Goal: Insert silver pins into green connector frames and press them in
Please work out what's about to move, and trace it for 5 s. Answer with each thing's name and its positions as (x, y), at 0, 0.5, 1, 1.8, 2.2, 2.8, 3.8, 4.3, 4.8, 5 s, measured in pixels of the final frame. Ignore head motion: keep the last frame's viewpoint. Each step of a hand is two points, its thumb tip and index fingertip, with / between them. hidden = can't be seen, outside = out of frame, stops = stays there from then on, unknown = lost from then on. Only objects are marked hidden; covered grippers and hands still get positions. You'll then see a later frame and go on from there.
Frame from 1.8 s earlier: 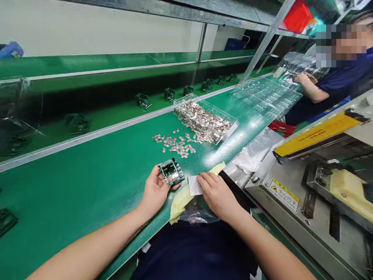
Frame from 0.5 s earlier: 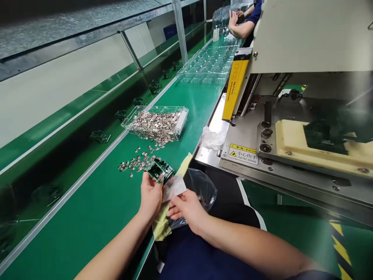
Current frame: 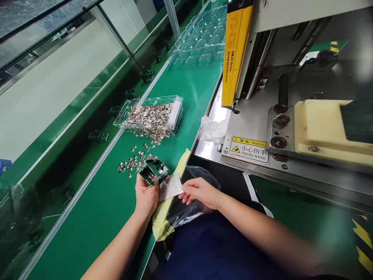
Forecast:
sheet of silver pins: (170, 187) (171, 187) (171, 186) (153, 190) (155, 191) hidden hidden (162, 188) stops
green connector frame: (154, 171) (154, 172) (149, 172) (147, 201) (153, 207) hidden outside hidden hidden hidden
green connector frame: (357, 121) (357, 121) (357, 121) (357, 121) (357, 121) (357, 121) (227, 174) (218, 164) (81, 144) (90, 143)
left hand: (161, 174)/(152, 170) (160, 174)/(152, 171) (153, 175)/(147, 171) (156, 202)/(150, 190) (163, 206)/(158, 192) outside/(369, 80) (227, 193)/(230, 160) (210, 174)/(219, 151) (86, 141)/(78, 145) (90, 145)/(75, 148)
right hand: (181, 187)/(180, 195) (181, 190)/(185, 195) (193, 188)/(194, 191) (153, 198)/(160, 199) (151, 205)/(170, 191) unknown

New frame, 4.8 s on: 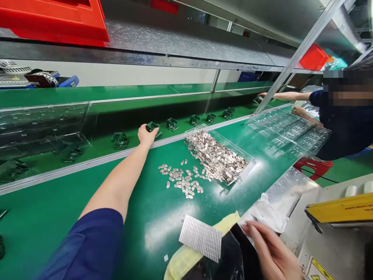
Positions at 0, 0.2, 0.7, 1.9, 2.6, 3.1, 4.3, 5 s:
sheet of silver pins: (201, 238) (201, 238) (201, 238) (201, 238) (201, 238) (201, 238) (206, 243) (210, 247)
green connector frame: (152, 127) (160, 130) stops
green connector frame: (120, 140) (120, 140) (125, 147) (191, 261) (191, 262) (190, 274) (208, 221) (211, 226)
left hand: (159, 129)/(150, 126) (157, 133)/(145, 126) (126, 147)/(122, 141) outside/(191, 243) (189, 266)/(188, 247) (191, 273)/(192, 256) (206, 228)/(210, 213) (212, 231)/(208, 217)
right hand: (248, 234)/(243, 226) (198, 173)/(195, 171) (193, 170)/(191, 172) (202, 266)/(209, 258) (198, 269)/(207, 258) (197, 276)/(210, 273) (218, 260)/(208, 267) (237, 268)/(235, 267)

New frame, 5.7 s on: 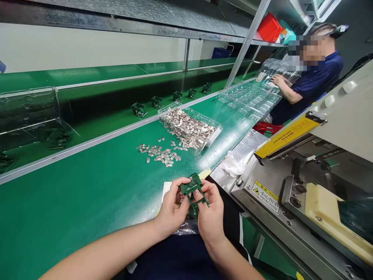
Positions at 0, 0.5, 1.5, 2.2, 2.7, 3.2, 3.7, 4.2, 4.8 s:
sheet of silver pins: (168, 188) (180, 193) stops
green connector frame: (358, 222) (358, 222) (233, 207) (229, 206) (116, 112) (126, 113) stops
green connector frame: (194, 191) (269, 229) (365, 220) stops
green connector frame: hidden hidden hidden hidden (75, 132) (73, 120) (97, 157) (106, 179) (154, 170)
right hand: (194, 189)/(199, 192) (300, 264)/(313, 227) outside unknown

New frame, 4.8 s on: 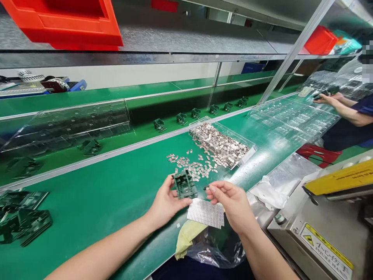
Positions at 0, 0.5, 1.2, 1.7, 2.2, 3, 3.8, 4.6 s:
sheet of silver pins: (206, 212) (206, 212) (206, 212) (206, 212) (211, 216) (212, 216) (193, 207) (207, 215)
green connector frame: (185, 184) (205, 211) (205, 216) (209, 224) (214, 194) (213, 195) (225, 218) hidden
left hand: (191, 199)/(181, 179) (212, 224)/(205, 199) (204, 216)/(204, 204) (210, 226)/(210, 210) (216, 200)/(217, 188) (217, 199)/(214, 188) (226, 222)/(227, 208) unknown
right hand: (210, 185)/(208, 187) (212, 210)/(211, 216) (211, 215)/(214, 215) (219, 224)/(222, 228) (223, 226)/(216, 234) (232, 238)/(224, 235) (230, 217)/(232, 221) unknown

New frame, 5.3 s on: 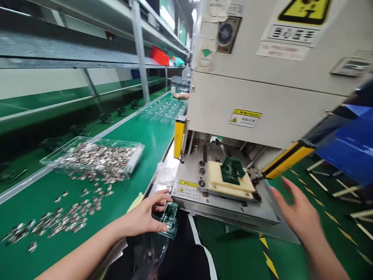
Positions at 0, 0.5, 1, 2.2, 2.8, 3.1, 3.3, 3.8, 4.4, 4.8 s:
green connector frame: (169, 219) (168, 214) outside outside stops
green connector frame: hidden outside outside outside outside outside (75, 273) (93, 273) (94, 276) outside
left hand: (168, 228)/(175, 200) (160, 225)/(170, 200) outside outside outside outside outside/(54, 267) outside/(74, 263) outside/(78, 266) outside/(91, 269)

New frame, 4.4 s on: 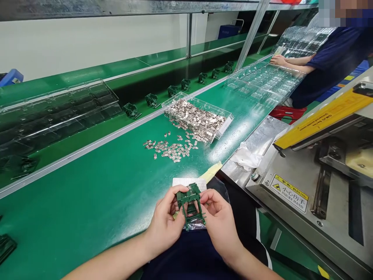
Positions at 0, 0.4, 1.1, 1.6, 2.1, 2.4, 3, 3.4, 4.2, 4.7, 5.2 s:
sheet of silver pins: (189, 184) (189, 184) (202, 190) (200, 190) (179, 187) (179, 188) (191, 190) stops
green connector frame: hidden hidden hidden hidden outside outside outside outside (255, 208) (262, 202) (129, 114)
green connector frame: (191, 205) (194, 211) (200, 172) (199, 171) (205, 183) (209, 189) (239, 207) hidden outside hidden hidden
left hand: (189, 205)/(189, 193) (195, 215)/(194, 201) (201, 176)/(200, 165) (202, 175)/(201, 164) (204, 184)/(202, 173) (207, 191)/(204, 179) (238, 210)/(244, 194) outside (267, 224)/(279, 201) (260, 215)/(269, 192) (137, 116)/(126, 107)
right hand: (193, 203)/(201, 204) (198, 210)/(208, 212) (202, 196)/(199, 202) (200, 199)/(202, 208) (225, 194)/(219, 189) (210, 191)/(210, 194) (254, 233)/(268, 194) unknown

